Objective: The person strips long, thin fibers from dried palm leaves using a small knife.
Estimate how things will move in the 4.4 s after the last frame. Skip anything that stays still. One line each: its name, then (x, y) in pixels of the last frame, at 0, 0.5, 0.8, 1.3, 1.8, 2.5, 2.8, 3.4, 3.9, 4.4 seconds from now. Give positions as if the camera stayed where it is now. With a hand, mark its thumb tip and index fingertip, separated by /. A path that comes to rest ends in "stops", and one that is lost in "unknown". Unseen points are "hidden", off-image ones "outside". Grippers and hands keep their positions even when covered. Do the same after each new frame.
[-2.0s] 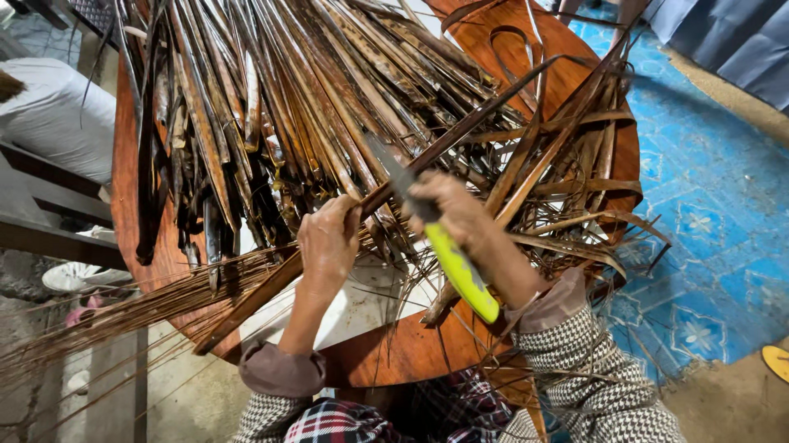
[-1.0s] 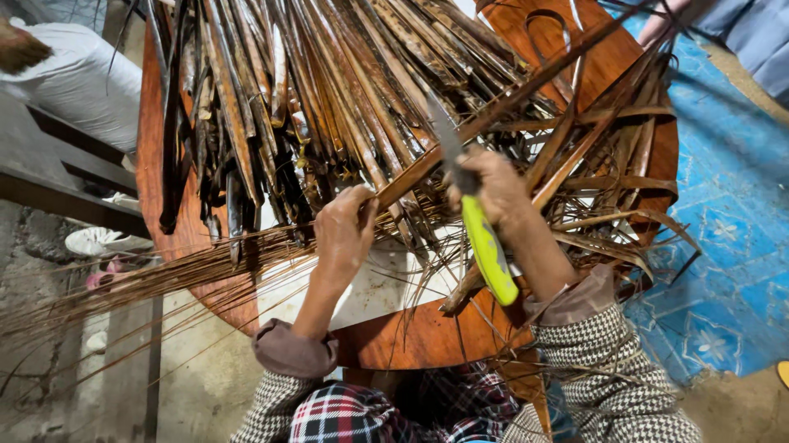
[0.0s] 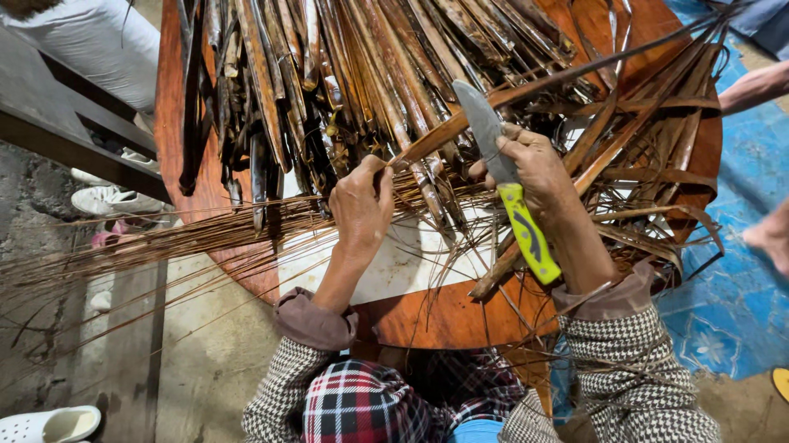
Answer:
knife with lime-green handle: (510, 190) (528, 181) (552, 201) (557, 187) (506, 187) (496, 195) (507, 185) (503, 200) (492, 204) (505, 215)
long brown dried palm leaf: (536, 89) (526, 92) (522, 94) (521, 97) (518, 97) (514, 101) (515, 100) (516, 106) (521, 107) (530, 98)
left hand: (388, 173)/(385, 171) (381, 169)/(380, 169) (384, 168)/(383, 171) (393, 171)/(389, 181) (397, 172)/(392, 185) (401, 175)/(397, 183) (400, 172)/(394, 175) (401, 180)/(395, 187) (400, 180)/(394, 185) (435, 155)/(425, 157)
right hand: (497, 139)/(493, 135) (479, 180)/(486, 138) (504, 194)/(505, 155) (505, 164)/(508, 138) (456, 170)/(465, 145) (442, 172)/(455, 147) (456, 160)/(470, 137) (449, 176)/(462, 154) (437, 183)/(453, 156) (438, 203)/(444, 174)

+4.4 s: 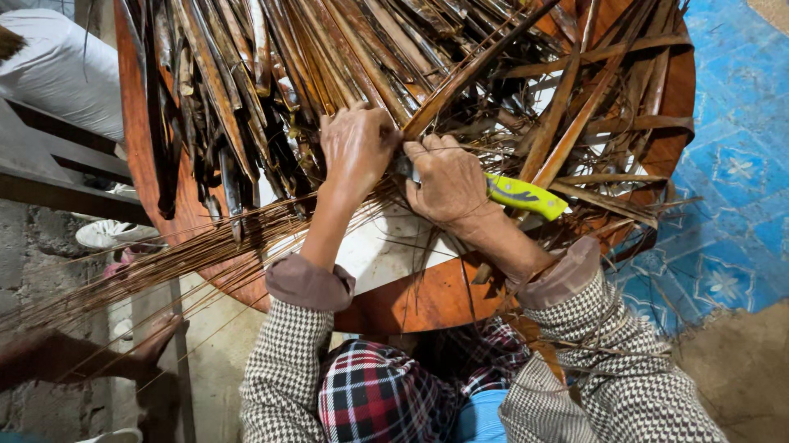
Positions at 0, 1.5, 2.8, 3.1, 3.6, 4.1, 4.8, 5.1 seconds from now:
knife with lime-green handle: (475, 182) (495, 191) (464, 181) (462, 194) (452, 199) (456, 175) (444, 180) (462, 178)
long brown dried palm leaf: (483, 59) (499, 80) (533, 69) (533, 69) (533, 69) (533, 69) (552, 71) (544, 82)
thin palm midrib fiber: hidden (385, 54) (466, 51) (444, 74) (435, 98) (451, 61) (457, 80) (471, 80)
left hand: (397, 134)/(389, 138) (346, 113)/(349, 115) (422, 155)/(421, 157) (401, 165)/(401, 166) (386, 178)/(386, 183) (396, 207)/(422, 179) (408, 230)/(422, 229) (332, 136)/(336, 134)
right hand: (407, 181)/(408, 152) (419, 159)/(413, 162) (444, 137)/(439, 115) (433, 158)/(427, 130) (422, 162)/(411, 138) (425, 134)/(411, 108) (415, 141)/(401, 124) (434, 138)/(419, 114)

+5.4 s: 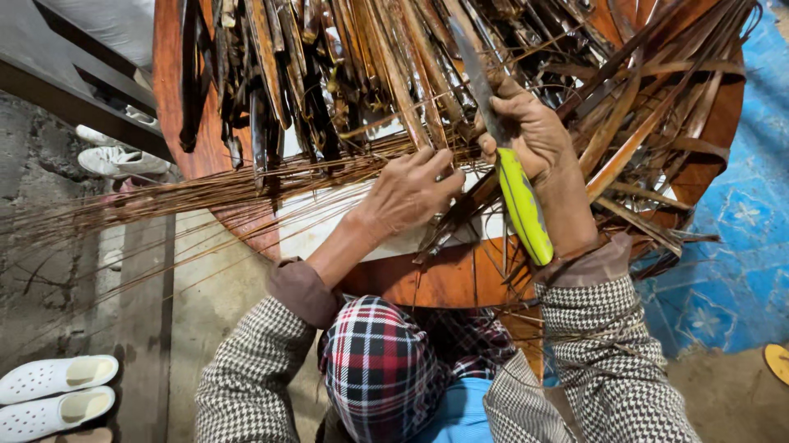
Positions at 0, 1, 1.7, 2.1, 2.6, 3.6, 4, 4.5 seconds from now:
knife with lime-green handle: (505, 151) (489, 159) (455, 189) (462, 185) (458, 186) (461, 187) (483, 171) (481, 166)
thin palm midrib fiber: (524, 55) (515, 53) (468, 63) (474, 58) (468, 62) (473, 78) (480, 74) (482, 65)
left hand: (448, 176)/(452, 174) (453, 195)/(448, 188) (399, 125)/(397, 123) (397, 123)/(400, 126) (406, 121)/(406, 126) (418, 131)/(418, 127) (386, 169)/(385, 173) (385, 161)/(385, 169)
right hand: (491, 100)/(481, 81) (470, 113)/(464, 84) (434, 149)/(425, 124) (436, 148)/(425, 121) (435, 147)/(426, 121) (430, 152)/(425, 130) (457, 125)/(457, 105) (460, 120)/(459, 97)

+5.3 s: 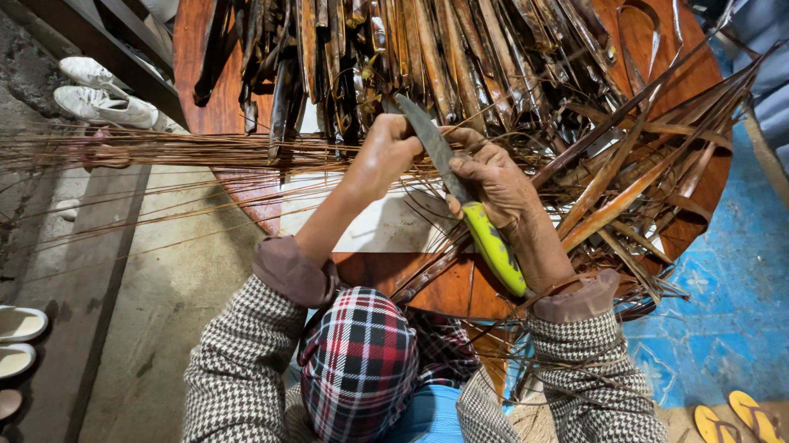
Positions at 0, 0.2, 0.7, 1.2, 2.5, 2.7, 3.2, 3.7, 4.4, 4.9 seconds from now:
knife with lime-green handle: (469, 203) (468, 205) (480, 199) (496, 181) (476, 206) (475, 205) (494, 191) (496, 189) (514, 182) (506, 183)
thin palm midrib fiber: (512, 100) (509, 89) (512, 88) (514, 89) (518, 114) (520, 111) (524, 107) (523, 105) (484, 147) (461, 146)
left hand: (425, 146)/(436, 146) (425, 143)/(438, 140) (422, 149)/(424, 148) (403, 163)/(403, 168) (432, 158)/(435, 159) (429, 157)/(431, 158) (422, 171)/(422, 173) (409, 174)/(408, 172) (382, 194)/(381, 194) (353, 197)/(355, 195)
right hand: (446, 165)/(445, 142) (442, 167)/(438, 141) (465, 153)/(458, 130) (485, 134)/(487, 111) (458, 171)/(451, 149) (456, 172)/(449, 153) (479, 153)/(477, 137) (487, 150)/(483, 134) (503, 142)/(497, 126) (496, 140)/(490, 122)

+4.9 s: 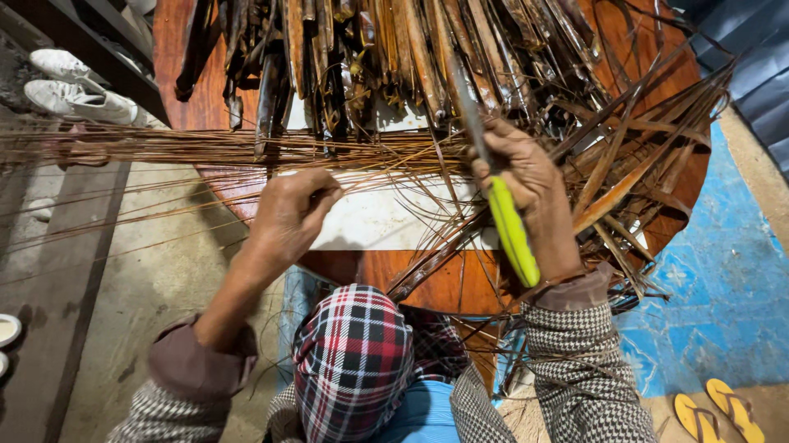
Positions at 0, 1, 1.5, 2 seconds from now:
knife with lime-green handle: (494, 180) (494, 178) (471, 196) (467, 200)
thin palm midrib fiber: (450, 143) (456, 144) (476, 143) (477, 133)
left hand: (341, 194)/(343, 192) (356, 195)/(356, 194) (374, 185)/(375, 185) (376, 180)/(376, 181)
right hand: (485, 137)/(479, 119) (489, 140)/(482, 124) (455, 161)/(440, 158) (455, 164)/(449, 148)

